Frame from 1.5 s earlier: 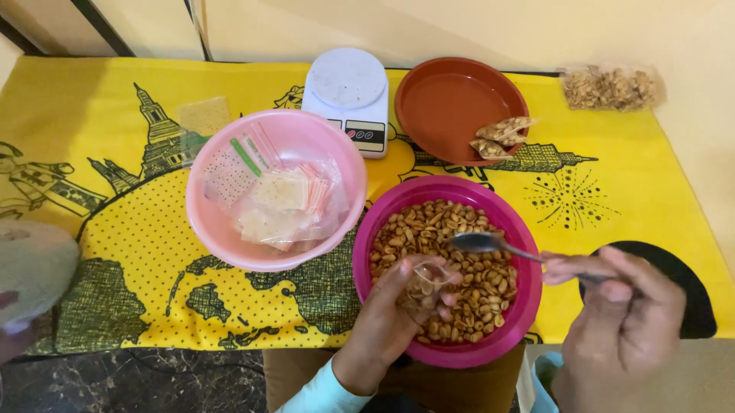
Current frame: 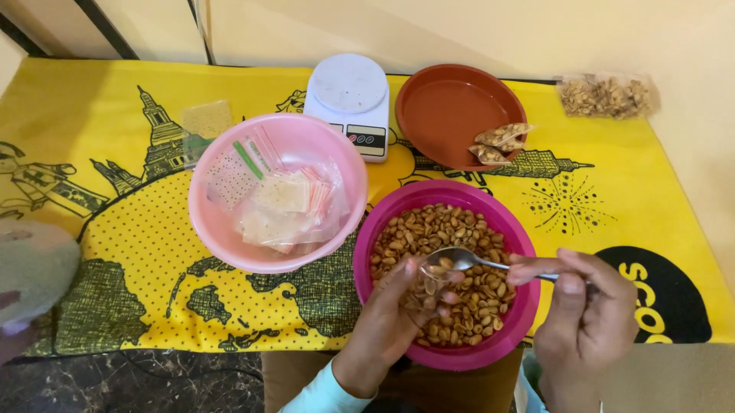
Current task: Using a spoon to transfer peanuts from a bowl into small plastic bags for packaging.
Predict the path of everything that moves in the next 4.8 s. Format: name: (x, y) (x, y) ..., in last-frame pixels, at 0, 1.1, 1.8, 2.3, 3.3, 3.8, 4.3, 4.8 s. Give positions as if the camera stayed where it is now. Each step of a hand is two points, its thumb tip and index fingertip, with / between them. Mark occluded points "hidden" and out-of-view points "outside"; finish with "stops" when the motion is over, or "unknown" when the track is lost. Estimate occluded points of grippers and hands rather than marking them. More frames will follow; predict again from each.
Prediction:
metal spoon: (488, 263) (490, 287) (495, 287) (481, 249) (520, 245) (491, 257) (500, 263) (496, 270)
small clear plastic bag: (425, 289) (431, 301) (440, 300) (420, 281) (422, 279) (429, 282) stops
left hand: (413, 260)/(450, 259) (422, 269)/(466, 282) (442, 299)/(458, 274) (423, 281)/(427, 272) (396, 257)/(429, 245) (408, 260)/(435, 257) (412, 265)/(439, 260) (434, 283)/(436, 260)
right hand: (572, 278)/(568, 252) (584, 314)/(563, 280) (584, 306)/(557, 276) (516, 242)/(502, 229) (579, 236)/(579, 221) (566, 260)/(562, 239) (583, 289)/(575, 258) (585, 296)/(572, 266)

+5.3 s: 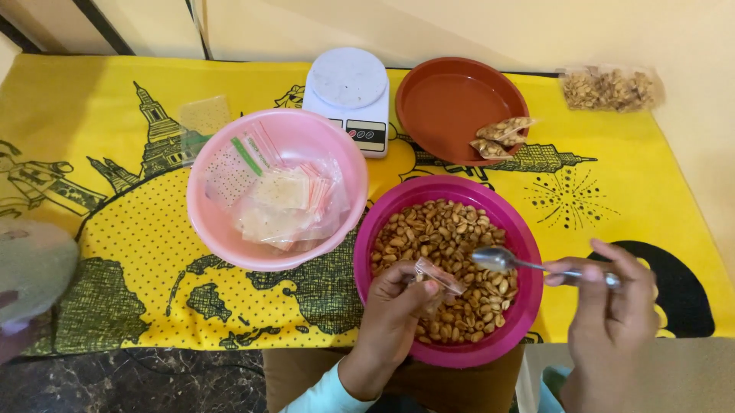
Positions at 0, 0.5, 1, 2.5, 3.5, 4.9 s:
metal spoon: (531, 266) (499, 280) (482, 272) (484, 276) (507, 267) (513, 296)
small clear plastic bag: (434, 287) (425, 278) (424, 282) (421, 281) (437, 292) (443, 310)
left hand: (434, 279)/(441, 280) (393, 256)/(436, 251) (405, 269)/(426, 247) (408, 272)/(413, 253) (428, 271)/(438, 263) (437, 279)/(455, 276)
right hand: (591, 267)/(597, 247) (539, 276)/(536, 257) (512, 281)/(508, 258) (523, 266)/(517, 250) (590, 268)/(588, 251) (601, 299)/(588, 271)

